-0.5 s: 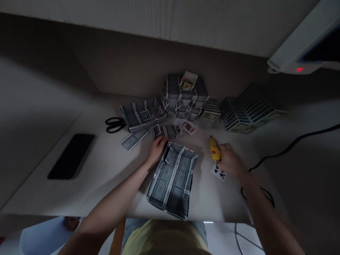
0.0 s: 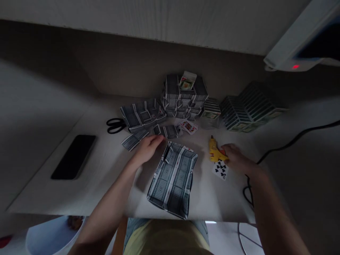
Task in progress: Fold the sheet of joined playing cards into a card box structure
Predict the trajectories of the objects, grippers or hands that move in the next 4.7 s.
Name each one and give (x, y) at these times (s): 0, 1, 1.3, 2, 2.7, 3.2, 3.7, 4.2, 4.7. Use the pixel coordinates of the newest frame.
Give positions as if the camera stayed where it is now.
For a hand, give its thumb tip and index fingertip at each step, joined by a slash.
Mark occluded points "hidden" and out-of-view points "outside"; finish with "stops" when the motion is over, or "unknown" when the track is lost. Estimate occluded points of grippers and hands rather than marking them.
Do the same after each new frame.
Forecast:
left hand: (163, 138)/(167, 141) (167, 147)/(170, 147) (167, 147)/(171, 147) (167, 148)/(169, 151) (163, 145)/(165, 149) (164, 145)/(165, 150) stops
right hand: (228, 159)/(220, 150) (178, 145)/(172, 144) (177, 145)/(171, 145) (176, 146)/(171, 146) (171, 144)/(168, 143) (172, 144)/(169, 144) stops

